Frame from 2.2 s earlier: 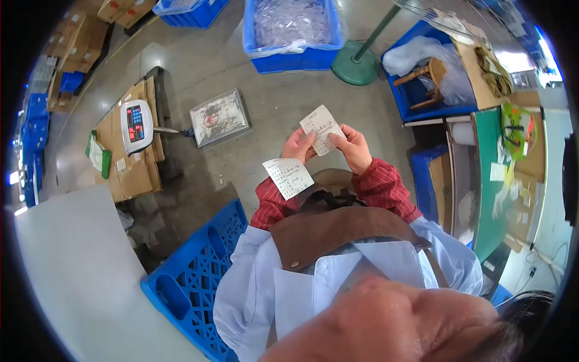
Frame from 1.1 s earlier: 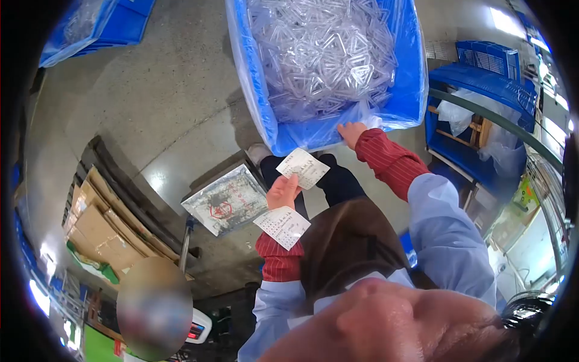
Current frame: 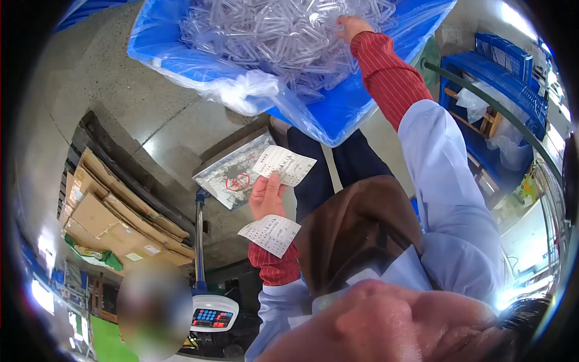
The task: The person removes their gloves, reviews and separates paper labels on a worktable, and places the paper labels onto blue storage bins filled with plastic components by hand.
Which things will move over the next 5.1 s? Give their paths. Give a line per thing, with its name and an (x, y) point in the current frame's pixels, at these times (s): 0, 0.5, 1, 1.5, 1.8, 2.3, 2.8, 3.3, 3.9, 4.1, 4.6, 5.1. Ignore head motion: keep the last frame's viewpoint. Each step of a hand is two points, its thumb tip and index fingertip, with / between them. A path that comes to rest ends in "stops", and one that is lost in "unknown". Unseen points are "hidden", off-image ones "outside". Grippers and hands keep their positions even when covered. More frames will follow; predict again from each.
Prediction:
white paper label: (285, 165) (335, 164) (376, 160) (369, 157) (377, 159) (380, 156) (340, 158) (284, 120) (69, 102) (61, 107) (76, 63) (98, 9)
white paper label: (271, 233) (323, 222) (372, 201) (377, 191) (387, 187) (387, 199) (334, 236) (270, 244) (50, 179) (44, 180) (52, 137) (72, 72)
blue lined bin of clear plastic parts: (285, 41) (291, 54) (382, 60) (407, 63) (433, 80) (387, 37) (300, 34) (333, 21) outside outside stops
left hand: (272, 175)/(275, 169) (326, 173)/(326, 165) (371, 163)/(369, 157) (371, 155)/(362, 151) (379, 154)/(371, 149) (382, 159)/(374, 149) (331, 168)/(327, 156) (264, 142)/(265, 126) (62, 115)/(69, 107) (55, 119)/(61, 111) (68, 75)/(75, 72) (95, 18)/(102, 19)
right hand: (339, 33)/(338, 15) (337, 45)/(340, 39) (386, 80)/(379, 77) (408, 82)/(396, 76) (422, 90)/(424, 85) (374, 97)/(387, 85) (393, 83)/(397, 69) (430, 68)/(431, 56) outside outside outside (89, 3)/(96, 1)

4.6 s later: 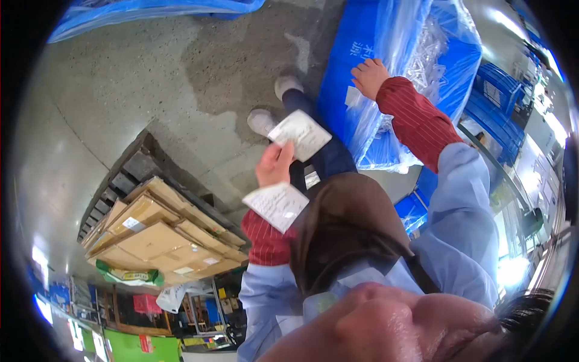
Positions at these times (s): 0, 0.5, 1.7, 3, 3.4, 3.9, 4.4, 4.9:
white paper label: (299, 135) (319, 81) (345, 95) (355, 81) hidden hidden hidden hidden
white paper label: (277, 205) (290, 141) (221, 153) (192, 165) (186, 143) outside hidden hidden
left hand: (288, 144)/(290, 140) (308, 86)/(307, 86) (252, 100)/(248, 96) (216, 112)/(219, 112) (219, 73)/(222, 72) unknown
right hand: (353, 80)/(357, 77) (313, 65)/(310, 61) (348, 97)/(351, 100) (331, 72)/(338, 76) (345, 88)/(350, 91) unknown

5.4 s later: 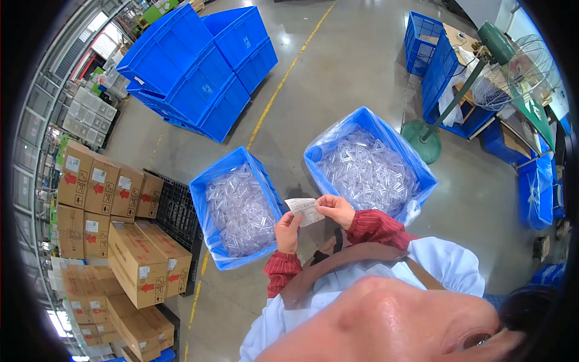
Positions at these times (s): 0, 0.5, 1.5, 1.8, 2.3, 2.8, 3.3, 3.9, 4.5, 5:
white paper label: (305, 211) (317, 187) (285, 199) (269, 211) (265, 221) (269, 214) (290, 194) (300, 136) (255, 95) (251, 65)
left hand: (299, 215)/(300, 211) (312, 191)/(312, 189) (279, 204)/(281, 200) (266, 217)/(268, 212) (264, 228)/(268, 226) (270, 222)/(272, 219) (289, 204)/(291, 204) (279, 167)/(281, 167) (215, 125)/(217, 125) (220, 90)/(221, 91)
right hand: (318, 209)/(316, 206) (334, 186)/(331, 181) (300, 206)/(299, 202) (284, 211)/(284, 209) (277, 215)/(276, 213) (281, 210)/(280, 208) (302, 191)/(300, 189) (308, 135)/(306, 135) (261, 92)/(262, 93) (257, 63)/(257, 64)

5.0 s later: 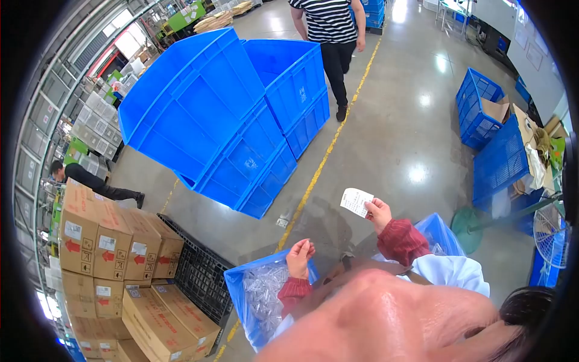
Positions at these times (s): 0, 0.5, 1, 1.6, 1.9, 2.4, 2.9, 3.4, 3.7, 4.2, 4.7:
white paper label: (356, 202) (354, 236) (361, 265) (326, 267) (326, 269) (337, 272) (326, 277) (318, 276) (318, 270) hidden hidden
left hand: (307, 243)/(307, 241) (299, 275)/(301, 274) (322, 289)/(312, 287) (323, 280)/(315, 279) (323, 280)/(315, 279) (323, 280)/(315, 280) (323, 280)/(315, 280) (322, 281)/(315, 280) (322, 281)/(314, 280) (328, 299)/(317, 294) (327, 343)/(313, 343)
right hand: (367, 204)/(366, 204) (364, 238)/(362, 234) (366, 264)/(364, 262) (329, 266)/(323, 266) (331, 269)/(327, 269) (342, 274)/(341, 274) (328, 274)/(326, 273) (321, 276)/(323, 273) (318, 277)/(317, 271) (392, 284)/(390, 279) (392, 281)/(391, 280)

